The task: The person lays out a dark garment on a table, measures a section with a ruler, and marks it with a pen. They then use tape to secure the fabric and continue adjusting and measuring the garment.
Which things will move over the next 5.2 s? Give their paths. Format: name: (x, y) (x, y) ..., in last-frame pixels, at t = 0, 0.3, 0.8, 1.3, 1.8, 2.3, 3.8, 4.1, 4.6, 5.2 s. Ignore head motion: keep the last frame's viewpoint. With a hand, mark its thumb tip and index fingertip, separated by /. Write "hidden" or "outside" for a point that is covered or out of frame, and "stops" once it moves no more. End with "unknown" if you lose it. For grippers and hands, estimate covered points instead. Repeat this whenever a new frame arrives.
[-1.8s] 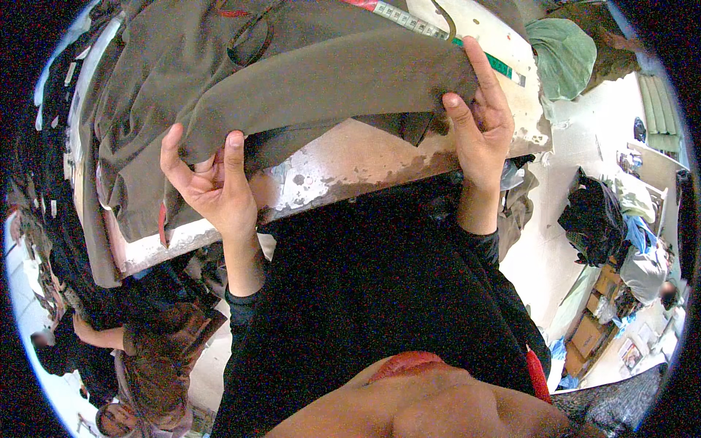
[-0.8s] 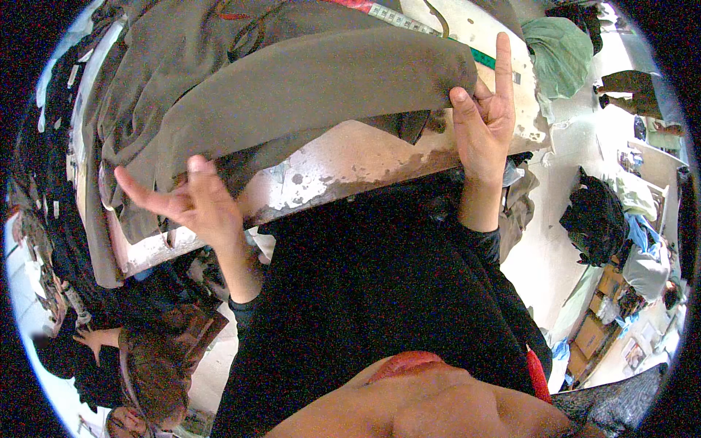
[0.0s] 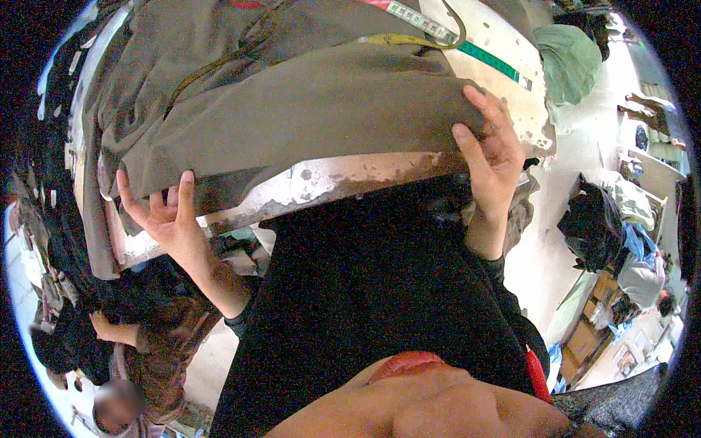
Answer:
roll of white masking tape: hidden hidden hidden hidden hidden (98, 186) (228, 146) (287, 135) (257, 168) (207, 226)
left hand: (191, 174)/(124, 172) (195, 180)/(134, 168) (180, 200)/(138, 187) (145, 227)/(138, 215) (146, 231)/(141, 219) (124, 223)/(119, 209) (155, 198)/(183, 205) (259, 195)/(286, 137) (310, 204)/(283, 155) (248, 242)/(220, 206)
right hand: (453, 126)/(466, 85) (449, 139)/(462, 96) (463, 134)/(470, 95) (567, 143)/(571, 117) (571, 136)/(570, 112) (542, 82)/(534, 64) (486, 158)/(470, 131) (345, 162)/(372, 78) (315, 184)/(304, 172) (250, 254)/(241, 245)

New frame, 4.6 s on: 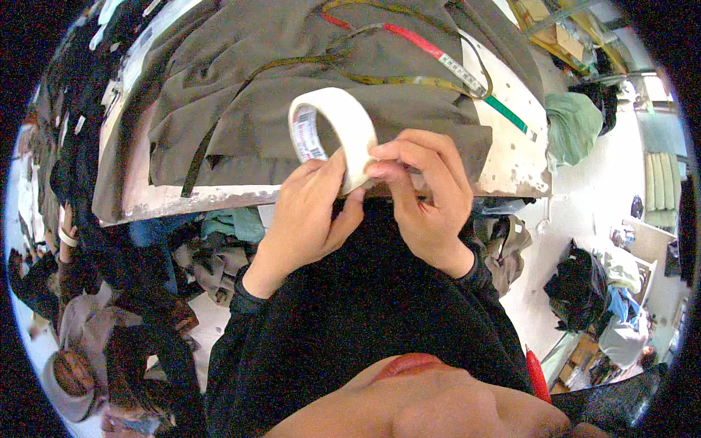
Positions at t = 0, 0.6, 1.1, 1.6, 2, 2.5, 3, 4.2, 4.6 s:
roll of white masking tape: (332, 139) (266, 175) (290, 178) (209, 120) (231, 109) stops
multicolored measuring tape: (378, 74) (378, 74) (378, 74) (378, 74) (378, 74) (378, 74) (378, 74) outside (139, 60)
small piece of white tape: hidden hidden hidden (447, 137) (434, 157) stops
left hand: (352, 193)/(347, 142) (283, 215)/(270, 173) (287, 209)/(284, 202) (231, 130)/(218, 119) (394, 168)/(402, 150) (396, 171)/(391, 148) (345, 141)/(352, 115) (276, 6)/outside (121, 58)/(105, 51)
right hand: (373, 166)/(374, 149) (296, 214)/(299, 196) (304, 219)/(306, 216) (445, 140)/(443, 124) (439, 152)/(440, 143) (457, 92)/(489, 64) (426, 105)/(435, 66) outside outside

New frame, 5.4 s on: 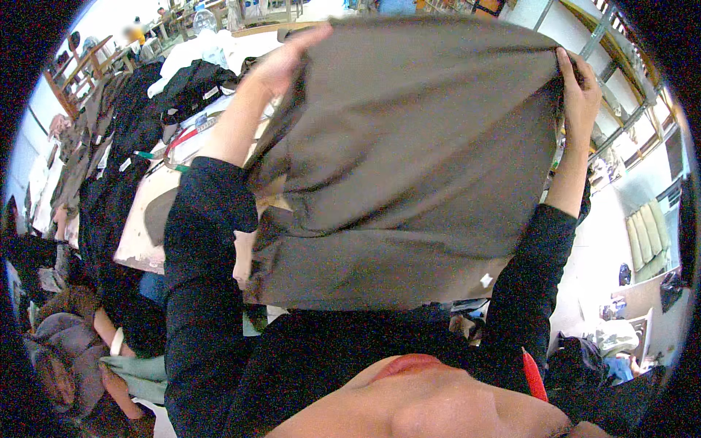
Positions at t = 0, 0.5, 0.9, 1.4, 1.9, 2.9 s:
dark olive-brown garment: (400, 164) (386, 174) (345, 209) (370, 170) (425, 56) (352, 209)
small piece of white tape: (486, 280) (489, 282) (462, 287) (467, 280) hidden hidden
left hand: (326, 33)/(335, 43) (258, 19)/(260, 18) outside/(361, 3) outside unknown
right hand: (556, 53)/(559, 52) (554, 47)/(544, 54) (382, 74)/(383, 25) (566, 44)/(560, 27) (623, 64)/(616, 43) (380, 317)/(382, 302)

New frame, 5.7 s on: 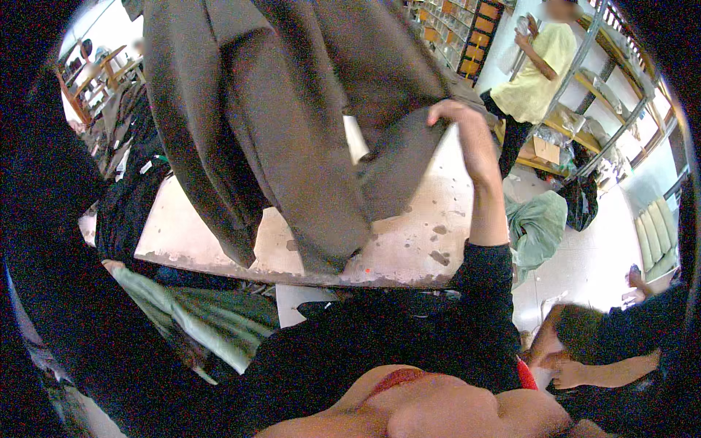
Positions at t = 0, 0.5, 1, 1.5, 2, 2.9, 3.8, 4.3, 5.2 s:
dark olive-brown garment: (301, 109) (284, 107) (346, 111) (325, 218) (291, 203) (352, 187) (333, 197) (348, 202) (342, 216)
right hand: (415, 115)/(398, 126) (477, 115)/(474, 109) (516, 154)/(514, 140) (458, 226)/(470, 227) (466, 188)/(464, 189) (454, 252)/(461, 238) (450, 234)/(439, 239) (504, 219)/(520, 199) (468, 177)/(472, 172)

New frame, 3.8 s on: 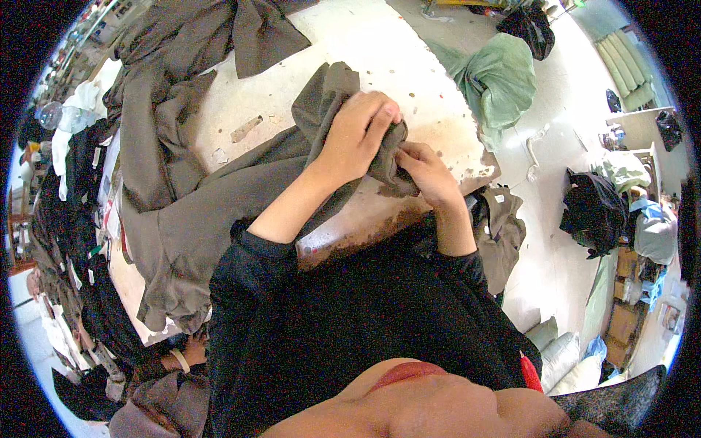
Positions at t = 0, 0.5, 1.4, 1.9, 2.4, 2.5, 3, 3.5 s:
dark olive-brown garment: (230, 197) (250, 186) (255, 204) (219, 232) (222, 223) (260, 194) (275, 196) (286, 198)
left hand: (394, 111)/(392, 113) (408, 136)/(393, 98) (238, 225)/(219, 204) (309, 172)/(288, 157) (312, 208)/(273, 167) (277, 215)/(234, 183) (239, 233)/(197, 213) (239, 236)/(198, 214)
right hand: (394, 147)/(383, 156) (461, 108)/(475, 70) (387, 68)/(390, 55) (356, 203)/(337, 198) (384, 143)/(380, 139) (419, 108)/(413, 115) (442, 96)/(436, 97) (451, 174)/(446, 165)

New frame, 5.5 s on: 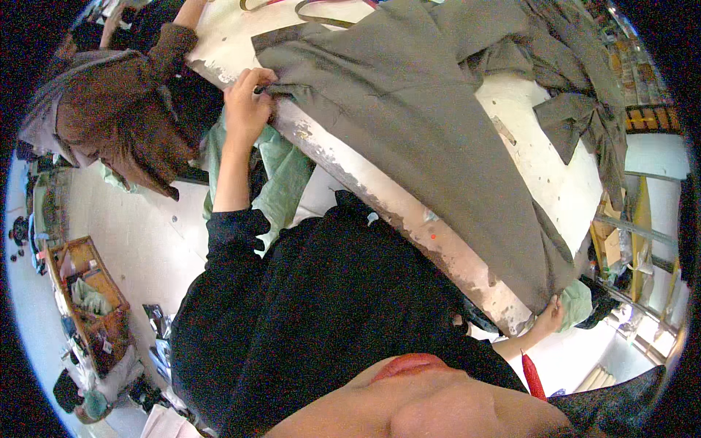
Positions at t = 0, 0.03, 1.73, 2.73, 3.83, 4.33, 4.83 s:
dark olive-brown garment: (411, 126) (412, 125) (612, 97) (463, 199) (460, 203) (473, 204) (481, 220)
right hand: (556, 298)/(557, 301) (555, 298)/(557, 300) (639, 334)/(652, 325) (558, 268)/(562, 268) (549, 293)/(554, 294) (569, 285)/(572, 278) (530, 313)/(537, 314)

